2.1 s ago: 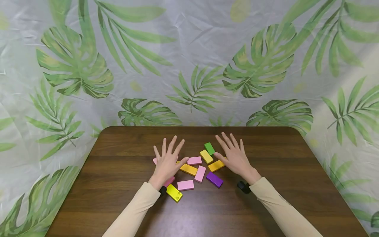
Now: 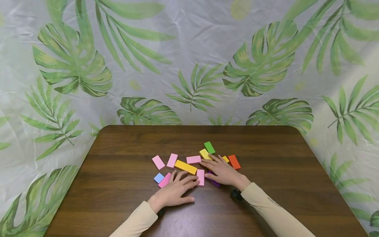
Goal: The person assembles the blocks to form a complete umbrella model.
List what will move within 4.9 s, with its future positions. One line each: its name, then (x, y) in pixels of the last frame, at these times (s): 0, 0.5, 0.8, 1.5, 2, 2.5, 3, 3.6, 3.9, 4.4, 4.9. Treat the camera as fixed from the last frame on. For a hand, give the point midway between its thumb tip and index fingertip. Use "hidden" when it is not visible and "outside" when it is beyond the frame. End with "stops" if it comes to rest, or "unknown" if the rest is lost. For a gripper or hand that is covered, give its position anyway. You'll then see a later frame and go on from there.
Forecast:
light pink block: (200, 177) (201, 178) (201, 179) (201, 179) (201, 178) (201, 178) (202, 179) (201, 180) (201, 183) stops
light pink block: (194, 159) (194, 160) (194, 160) (197, 162) (199, 163) (200, 164) (200, 164) (200, 164) (201, 167) stops
left hand: (200, 189) (200, 190) (200, 191) (200, 191) (200, 190) (201, 189) (203, 176) (203, 175) (203, 178) (204, 180) unknown
right hand: (205, 168) (205, 167) (205, 167) (206, 171) (208, 169) (209, 170) (212, 162) (212, 161) (210, 159) (205, 160) (205, 161)

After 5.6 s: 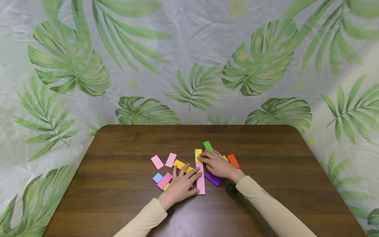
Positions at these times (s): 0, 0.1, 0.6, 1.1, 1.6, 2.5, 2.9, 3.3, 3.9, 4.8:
green block: (208, 146) (208, 146) (208, 146) (208, 146) (208, 146) (208, 146) (208, 146) (217, 145) (220, 145) (220, 145)
long orange-yellow block: (225, 158) (225, 158) (225, 158) (225, 158) (225, 158) (225, 158) (225, 158) (225, 158) (216, 163) (213, 158)
right hand: (204, 160) (204, 161) (204, 162) (205, 162) (205, 162) (207, 158) (213, 156) (221, 154) (219, 160) (215, 156)

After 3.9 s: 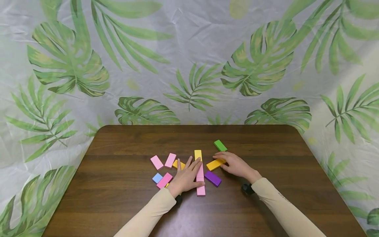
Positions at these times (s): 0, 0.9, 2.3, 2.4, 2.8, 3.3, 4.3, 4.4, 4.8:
long orange-yellow block: (216, 163) (212, 158) (206, 147) stops
right hand: (219, 160) (215, 157) (209, 145) stops

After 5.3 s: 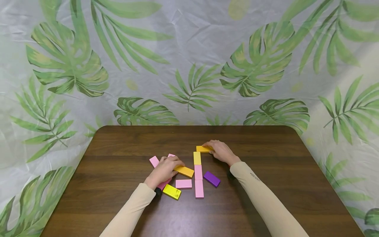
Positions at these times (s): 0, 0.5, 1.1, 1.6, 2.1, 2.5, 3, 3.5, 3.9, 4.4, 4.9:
long orange-yellow block: (184, 170) (182, 169) (182, 159) (183, 150) (186, 147) (187, 149) (189, 149) (190, 149) (190, 150) (186, 150) (186, 150)
left hand: (184, 169) (182, 167) (182, 157) (183, 148) (185, 146) (187, 148) (191, 152) (192, 152) (192, 153) (200, 157) (205, 162)

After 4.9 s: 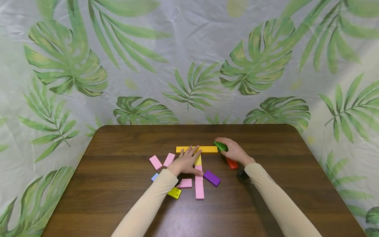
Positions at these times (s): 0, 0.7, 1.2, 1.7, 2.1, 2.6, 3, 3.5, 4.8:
right hand: (220, 145) (223, 145) (222, 144) (222, 144) (222, 144) (222, 144) (225, 145) (228, 153) (231, 155)

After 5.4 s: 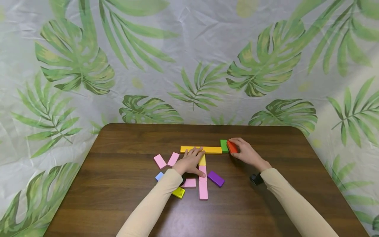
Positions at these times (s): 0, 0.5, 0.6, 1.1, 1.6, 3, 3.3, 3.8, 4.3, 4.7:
red block: (232, 147) (228, 142) (227, 140) (224, 135) (222, 133) stops
right hand: (232, 146) (228, 139) (228, 138) (225, 133) (222, 132) (222, 134) (223, 138) (223, 140) stops

